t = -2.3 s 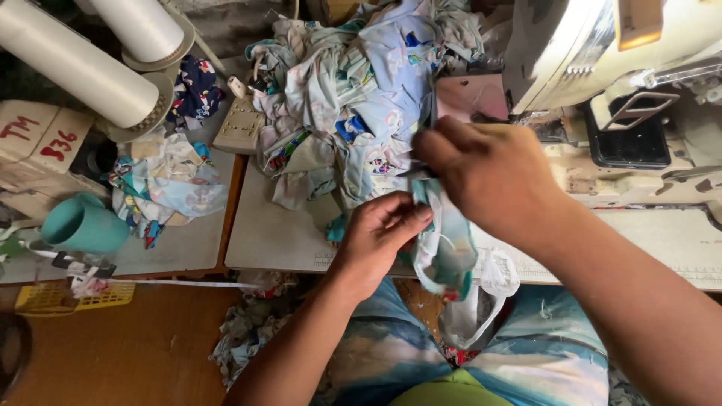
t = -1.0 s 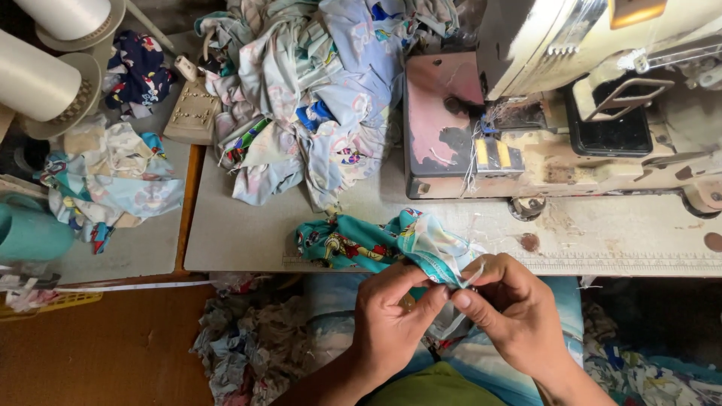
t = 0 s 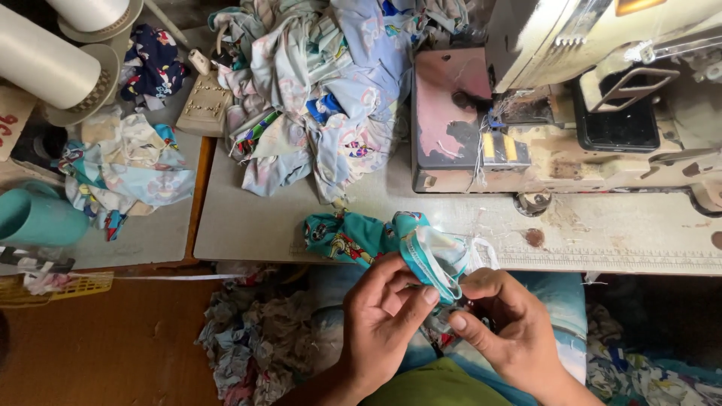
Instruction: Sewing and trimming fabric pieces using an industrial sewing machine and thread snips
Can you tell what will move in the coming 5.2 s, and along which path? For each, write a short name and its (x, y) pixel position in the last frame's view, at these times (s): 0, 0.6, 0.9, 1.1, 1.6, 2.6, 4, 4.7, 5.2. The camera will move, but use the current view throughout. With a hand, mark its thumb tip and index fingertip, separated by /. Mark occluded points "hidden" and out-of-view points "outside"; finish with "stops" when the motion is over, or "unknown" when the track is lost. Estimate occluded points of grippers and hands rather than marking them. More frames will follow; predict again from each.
teal cartoon-print fabric: (389, 246) (388, 249) (389, 251) (389, 251) (390, 250) (386, 249) (394, 256) (368, 153) (371, 212)
red thread snips: (468, 307) (474, 308) (477, 309) (472, 301) (478, 303) (474, 295) (460, 348) (441, 229) (458, 315)
left hand: (431, 293)/(428, 261) (440, 305)/(437, 277) (443, 310)/(441, 282) (447, 310)/(445, 288) (454, 312)/(448, 287) (454, 300)/(448, 281) (409, 309)/(377, 338) (320, 144)/(321, 157) (409, 265)/(410, 260)
right hand: (458, 318)/(468, 300) (466, 317)/(470, 301) (460, 318)/(468, 300) (466, 310)/(469, 304) (462, 312)/(471, 296) (459, 303)/(472, 289) (440, 353)/(449, 345) (387, 232)/(408, 233) (447, 316)/(456, 322)

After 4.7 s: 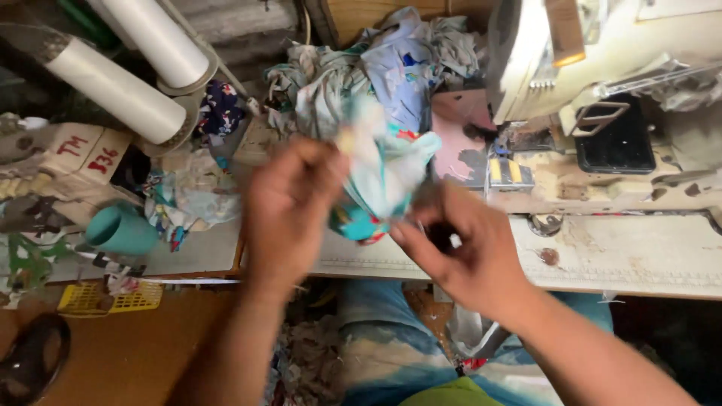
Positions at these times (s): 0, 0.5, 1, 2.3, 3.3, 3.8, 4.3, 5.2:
teal cartoon-print fabric: (381, 175) (391, 231) (395, 231) (395, 237) (396, 242) (393, 240) (400, 248) (405, 238)
red thread snips: (440, 235) (470, 328) (469, 306) (470, 301) (474, 300) (472, 295) (463, 345) (476, 315)
left hand: (345, 168)/(347, 178) (422, 276)/(424, 273) (423, 274)/(424, 259) (429, 289)/(428, 263) (446, 305)/(442, 276) (451, 307)/(447, 281) (421, 294)/(422, 309) (434, 268)/(436, 247)
right hand: (396, 236)/(414, 238) (460, 329)/(469, 334) (465, 312)/(469, 313) (467, 308)/(472, 310) (464, 311)/(474, 296) (465, 301)/(473, 298) (437, 349)/(447, 345) (468, 320)/(475, 323)

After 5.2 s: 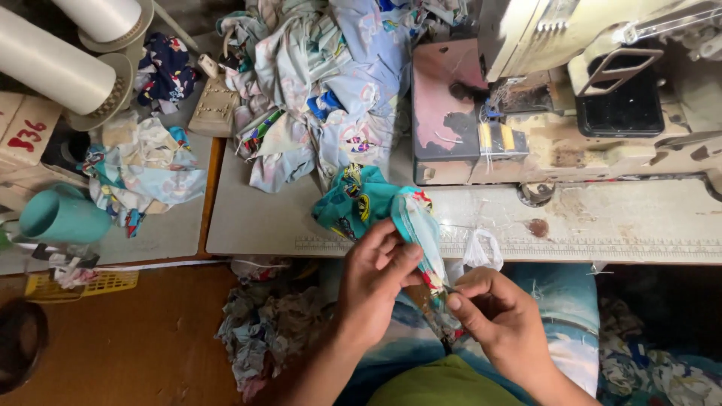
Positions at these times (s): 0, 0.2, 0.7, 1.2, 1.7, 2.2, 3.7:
red thread snips: (463, 294) (465, 291) (460, 285) (463, 286) (464, 283) hidden (552, 235)
left hand: (416, 249)/(418, 223) (426, 263)/(411, 216) (426, 276)/(407, 221) (432, 287)/(419, 244) (431, 287)/(423, 254) (435, 287)/(426, 251) (386, 245)/(364, 202)
right hand: (453, 300)/(460, 303) (456, 300)/(466, 292) (453, 293)/(462, 289) (452, 296)/(460, 287) (450, 297)/(462, 281) (454, 285)/(461, 283) (537, 241)/(559, 237)

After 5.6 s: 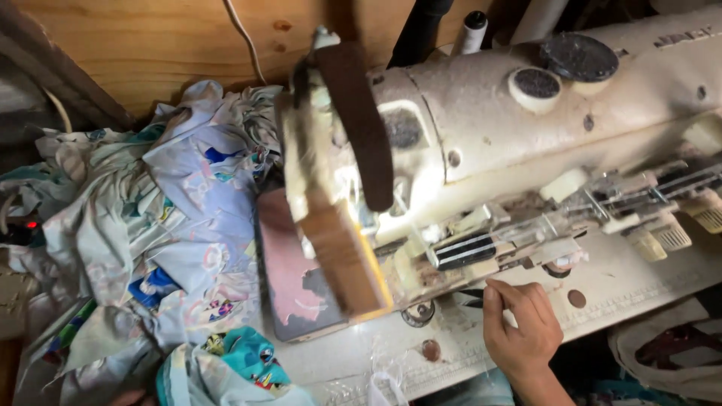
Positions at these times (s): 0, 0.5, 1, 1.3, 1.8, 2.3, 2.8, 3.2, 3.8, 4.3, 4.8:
teal cartoon-print fabric: hidden hidden (225, 383) outside outside outside outside outside (314, 360) (315, 352) (305, 338)
red thread snips: (479, 298) (478, 298) (478, 296) (499, 300) stops
right hand: (490, 289)/(486, 282) (492, 280)/(489, 280) (496, 283)/(493, 280) outside outside outside outside outside (389, 375)/(393, 380) (392, 378)/(390, 381) (376, 379)/(377, 370)

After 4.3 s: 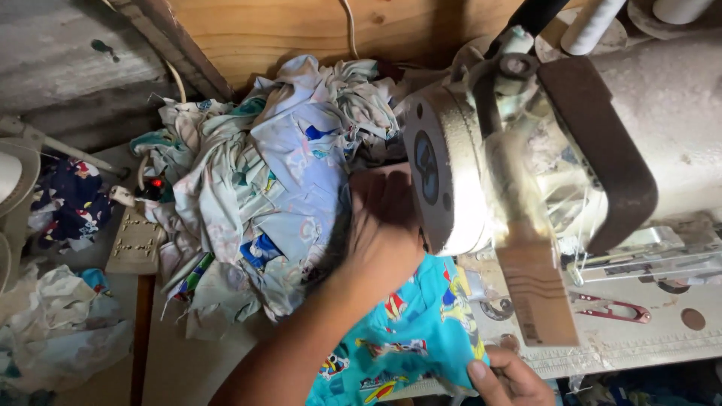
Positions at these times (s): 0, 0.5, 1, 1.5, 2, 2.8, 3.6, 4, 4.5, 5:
teal cartoon-print fabric: (404, 333) (390, 320) (388, 302) (394, 286) (400, 372) (375, 330) (386, 321) (394, 322) (374, 333) (397, 335)
left hand: (421, 209)/(419, 206) (420, 203)/(431, 183) (410, 181)/(425, 172) (390, 335)/(336, 254) outside/(345, 383) (272, 399)/(265, 333) (276, 398)/(303, 385) (270, 398)/(279, 373) (263, 394)/(278, 372) outside/(287, 392)
right hand: (471, 366)/(468, 368) (454, 364)/(454, 355) (455, 360)/(457, 345) (462, 321)/(450, 312) (475, 389)/(464, 371) (461, 381)/(458, 362) (455, 329)/(451, 321) (451, 334)/(441, 331) (453, 338)/(443, 325) (456, 362)/(452, 341)

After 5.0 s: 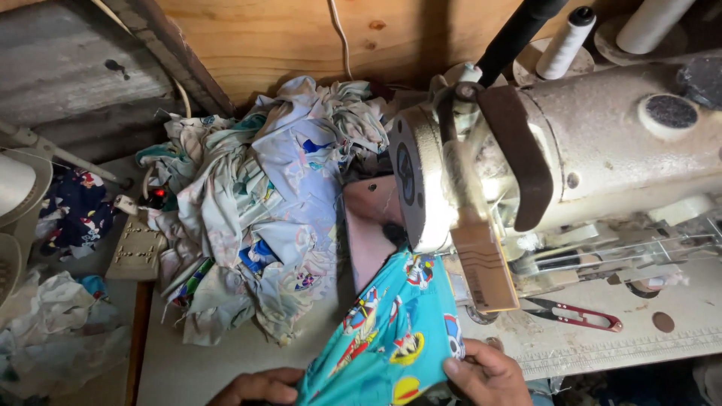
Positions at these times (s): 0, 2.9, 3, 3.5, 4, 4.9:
teal cartoon-print fabric: (389, 333) (381, 284) (395, 280) (403, 285) (354, 254) (350, 358)
left hand: outside/(285, 389) (339, 299)/(334, 282) (378, 278)/(374, 266) (402, 244)/(404, 240) (340, 202)/(344, 195) (332, 329)/(322, 347)
right hand: (446, 365)/(443, 346) (645, 332)/(628, 334) (670, 332)/(652, 334) unknown

